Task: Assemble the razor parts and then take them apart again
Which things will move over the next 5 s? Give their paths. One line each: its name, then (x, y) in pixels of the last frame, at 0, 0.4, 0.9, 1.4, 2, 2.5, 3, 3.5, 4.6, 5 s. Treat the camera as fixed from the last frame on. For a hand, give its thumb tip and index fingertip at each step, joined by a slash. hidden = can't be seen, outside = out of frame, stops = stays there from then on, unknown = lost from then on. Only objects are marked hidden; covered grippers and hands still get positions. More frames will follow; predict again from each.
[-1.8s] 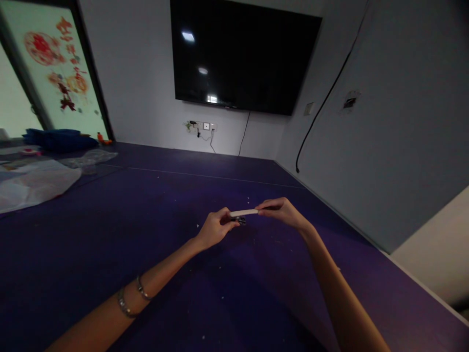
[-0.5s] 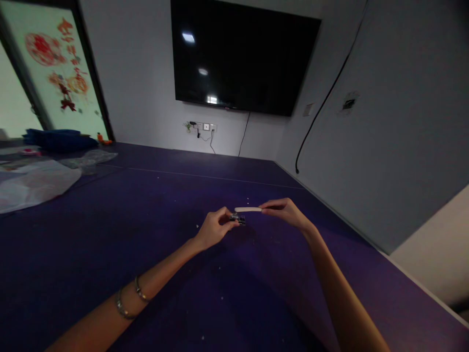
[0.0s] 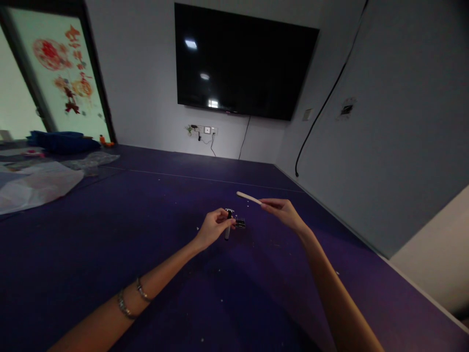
white toothbrush: (254, 199) (254, 198) (261, 188) (243, 225) (246, 232) (244, 229) (241, 232) (238, 234) (248, 219) (256, 204)
silver and black razor handle: (229, 224) (224, 219) (224, 209) (224, 211) (226, 213) (229, 214) (229, 215) (228, 214) stops
left hand: (235, 221)/(230, 220) (231, 214)/(227, 216) (223, 209)/(229, 213) (225, 214)/(227, 216) (228, 217)/(230, 220) (229, 217)/(230, 220) (231, 219)/(232, 219) (231, 219)/(231, 219) (227, 215)/(229, 215) (225, 213)/(230, 217)
right hand: (262, 206)/(258, 201) (262, 205)/(257, 201) (263, 200)/(262, 190) (246, 238)/(242, 227) (247, 246)/(245, 231) (244, 244)/(243, 229) (241, 248)/(241, 232) (238, 249)/(239, 233) (247, 235)/(248, 220) (258, 210)/(253, 217)

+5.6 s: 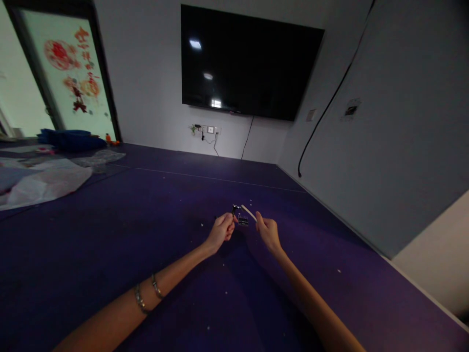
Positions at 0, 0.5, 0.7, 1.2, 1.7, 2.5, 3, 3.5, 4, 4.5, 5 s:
white toothbrush: (253, 216) (253, 219) (252, 218) (252, 222) (255, 221) (244, 221) (235, 236) (237, 232) (240, 227) (236, 234) (236, 236)
right hand: (257, 213)/(259, 231) (258, 216)/(258, 232) (257, 217)/(256, 234) (258, 219)/(256, 236) (260, 219)/(259, 235) (245, 220)/(240, 221) (234, 232)/(231, 238) (237, 232)/(235, 239) (237, 230)/(235, 238) (236, 232)/(234, 240) (235, 235)/(233, 243)

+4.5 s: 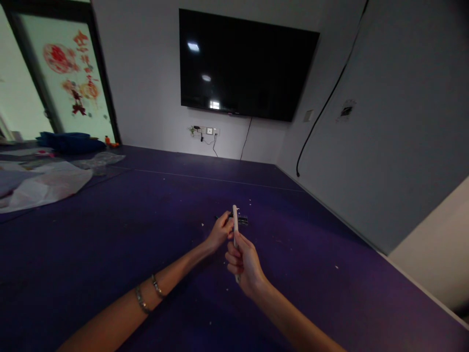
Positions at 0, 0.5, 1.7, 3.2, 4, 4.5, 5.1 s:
white toothbrush: (236, 232) (236, 233) (240, 233) (242, 210) stops
right hand: (236, 229)/(234, 238) (235, 232)/(233, 240) (239, 232)/(237, 240) (244, 212)/(244, 220) stops

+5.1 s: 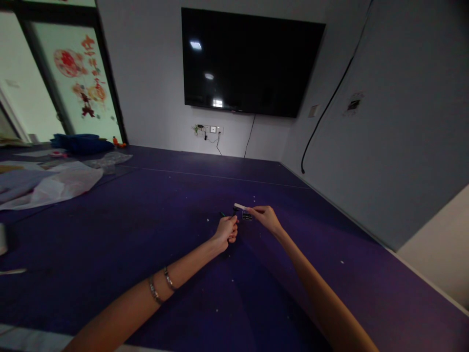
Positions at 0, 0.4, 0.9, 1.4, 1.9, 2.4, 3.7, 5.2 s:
white toothbrush: (245, 208) (246, 209) (245, 208) (248, 206) (250, 200) (249, 211) (252, 203) (240, 232)
silver and black razor handle: (235, 215) (235, 214) (235, 214) (238, 213) (236, 210) (237, 209) (236, 210) (222, 206)
left hand: (237, 216)/(237, 222) (236, 216)/(237, 220) (237, 215)/(237, 221) (240, 214)/(240, 220) (240, 211)/(242, 214) (241, 214)/(244, 214) (240, 211)/(241, 218) (227, 201)/(228, 206)
right hand: (248, 209)/(249, 215) (250, 209)/(251, 217) (248, 209)/(248, 215) (252, 208)/(251, 213) (257, 208)/(248, 202) (256, 213)/(248, 207) (256, 208)/(249, 204) (241, 221)/(243, 224)

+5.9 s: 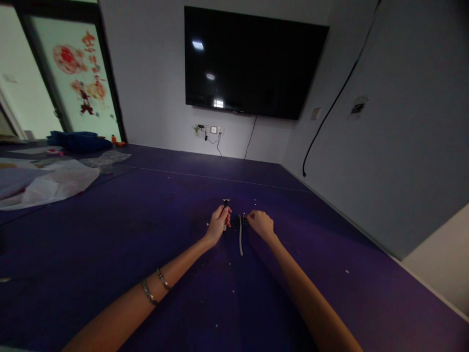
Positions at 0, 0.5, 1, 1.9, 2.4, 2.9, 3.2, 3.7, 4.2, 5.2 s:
silver and black razor handle: (225, 212) (227, 213) (227, 213) (240, 223) (240, 222) (241, 222) (241, 222) (238, 222) (233, 212) (234, 231)
razor blade cartridge with green strip: hidden hidden (251, 210) (242, 209) (241, 209) (241, 209) (242, 209) (241, 207) (233, 195) (234, 217)
left hand: (229, 208)/(231, 213) (231, 209)/(232, 214) (231, 210)/(232, 214) (246, 228)/(240, 226) (245, 227)/(238, 225) (245, 226)/(239, 225) (246, 227)/(239, 225) (244, 223)/(235, 222) (233, 206)/(236, 204) (215, 210)/(220, 204)
right hand: (248, 216)/(249, 219) (250, 219)/(247, 218) (256, 214)/(251, 210) (249, 212)/(241, 203) (249, 213)/(239, 203) (250, 211)/(243, 206) (252, 211)/(246, 207) (249, 209)/(247, 206) (241, 213)/(238, 216) (232, 230)/(238, 234)

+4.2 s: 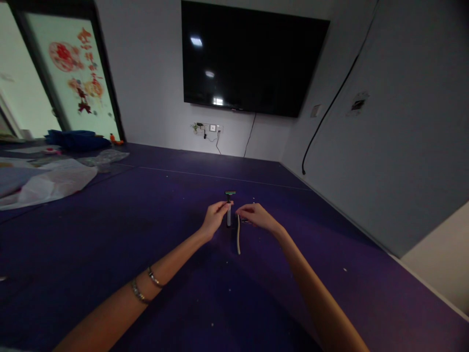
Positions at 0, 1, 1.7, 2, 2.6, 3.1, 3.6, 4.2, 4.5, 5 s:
silver and black razor handle: (229, 210) (231, 229) stops
dark blue razor handle: (221, 216) (221, 216) (221, 216) (225, 216) (233, 209) stops
razor blade cartridge with green strip: (231, 194) (233, 216) (232, 216) (232, 216) hidden hidden hidden hidden hidden hidden
dark razor blade cartridge: hidden (228, 219) (228, 219) (228, 218) (236, 208) (238, 208) (237, 213) (236, 213) (236, 213) (246, 211)
left hand: (230, 205)/(233, 203) (213, 209)/(218, 203) (223, 222)/(222, 214) (222, 221)/(222, 214) (235, 215)/(237, 203) (232, 211)/(239, 202) (231, 212)/(237, 213) (229, 214)/(234, 214) (230, 214)/(234, 214) (235, 215)/(237, 204)
right hand: (238, 212)/(235, 215) (230, 228)/(236, 233) (259, 205)/(258, 211) (257, 206)/(257, 211) (238, 209)/(240, 205) (239, 213)/(241, 205) (243, 208)/(242, 205) (241, 214)/(238, 213) (240, 215)/(238, 213) (250, 212)/(247, 212)

